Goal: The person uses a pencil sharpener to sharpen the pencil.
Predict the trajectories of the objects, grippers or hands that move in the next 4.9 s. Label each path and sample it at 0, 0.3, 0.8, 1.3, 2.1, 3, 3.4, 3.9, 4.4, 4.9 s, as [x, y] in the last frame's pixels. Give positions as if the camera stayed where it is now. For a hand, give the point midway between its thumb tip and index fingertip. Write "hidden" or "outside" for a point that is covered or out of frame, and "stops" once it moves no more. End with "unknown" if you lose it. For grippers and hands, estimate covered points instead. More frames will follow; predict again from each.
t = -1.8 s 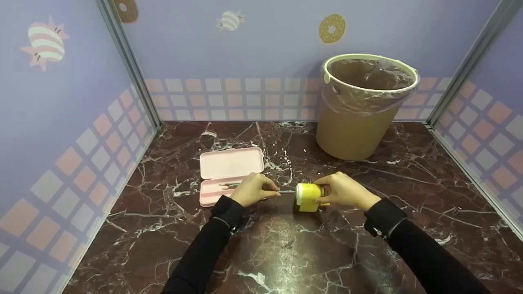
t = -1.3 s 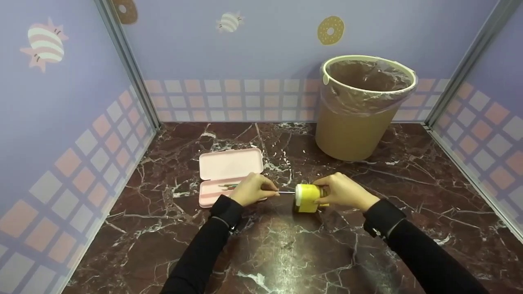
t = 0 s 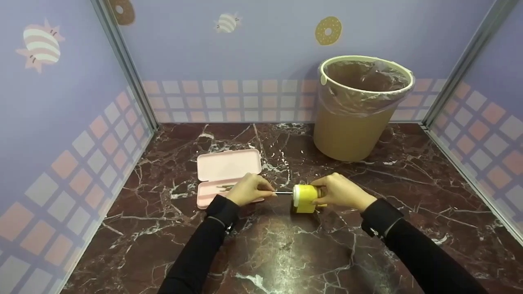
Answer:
black pencil: [285, 193] [284, 193] [282, 192] [266, 188] [291, 175] [300, 171] [304, 172] [305, 172] [304, 173] [299, 176]
left hand: [272, 190] [271, 190] [265, 190] [255, 189] [279, 180] [290, 179] [292, 179] [293, 180] [292, 181] [285, 178]
right hand: [308, 193] [307, 193] [308, 194] [306, 193] [307, 192] [305, 177] [303, 170] [299, 173] [297, 174] [295, 177]

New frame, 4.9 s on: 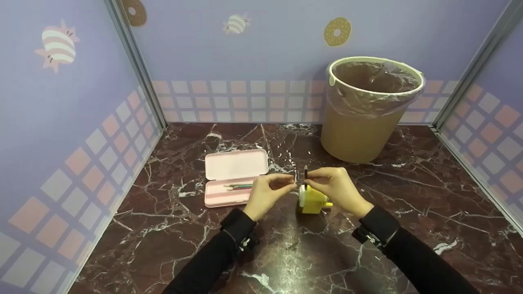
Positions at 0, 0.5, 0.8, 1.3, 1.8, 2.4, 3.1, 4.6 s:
black pencil: [306, 176] [298, 178] [292, 182] [290, 182] [285, 186] [278, 181] [253, 174] [243, 183]
left hand: [292, 178] [291, 180] [291, 182] [285, 180] [278, 184] [218, 183] [210, 189] [211, 189]
right hand: [302, 177] [299, 181] [299, 182] [302, 179] [302, 182] [296, 179] [272, 172] [256, 175]

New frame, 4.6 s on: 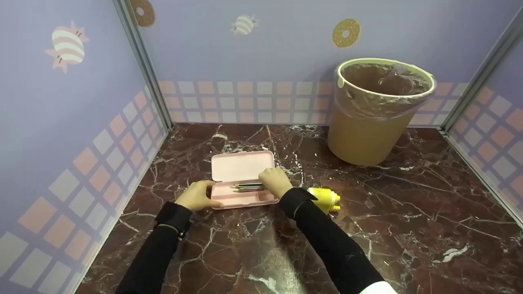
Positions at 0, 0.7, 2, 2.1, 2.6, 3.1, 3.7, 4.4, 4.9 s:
yellow pencil sharpener: [324, 200] [324, 200] [324, 200] [324, 200] [322, 203] [321, 201] [317, 189] stops
left hand: [217, 191] [217, 192] [218, 191] [218, 191] [217, 190] [227, 185] [286, 190] [303, 193] [303, 192]
right hand: [263, 177] [264, 177] [308, 183] [314, 187] [320, 195] [320, 193] [317, 183] stops

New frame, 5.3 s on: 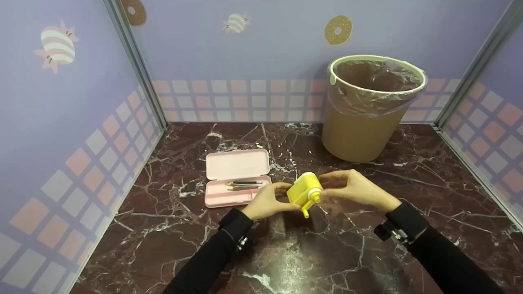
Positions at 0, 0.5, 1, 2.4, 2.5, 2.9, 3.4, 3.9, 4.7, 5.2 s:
yellow pencil sharpener: [305, 190] [309, 201] [308, 205] [305, 211] [305, 211] [304, 213] stops
left hand: [293, 193] [297, 202] [294, 202] [298, 211] [297, 212] stops
right hand: [317, 183] [315, 190] [314, 196] [305, 205] [305, 206] [305, 208] [309, 211] [310, 216] stops

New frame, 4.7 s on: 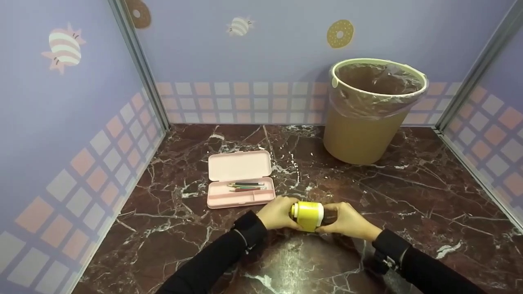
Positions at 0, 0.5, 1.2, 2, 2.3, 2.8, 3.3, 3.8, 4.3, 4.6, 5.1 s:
clear yellow shavings drawer: hidden hidden hidden [331, 225] [341, 221] [367, 180] [413, 105] [416, 81] [398, 86] [391, 85] [378, 84]
right hand: [312, 219] [312, 220] [312, 219] [335, 220] [346, 217] [371, 182] [417, 106] [415, 76] [396, 78] [392, 75] [378, 83]

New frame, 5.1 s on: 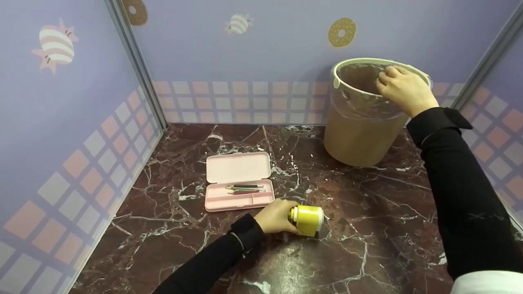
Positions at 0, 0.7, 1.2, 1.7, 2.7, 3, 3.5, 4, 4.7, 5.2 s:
clear yellow shavings drawer: [382, 85] [381, 85] [388, 83] [406, 79] [400, 91] [386, 118] [352, 191] [334, 227] [327, 228] [324, 229]
right hand: [381, 84] [379, 84] [393, 76] [402, 76] [402, 91] [391, 119] [357, 188] [340, 220] [330, 222] [327, 223]

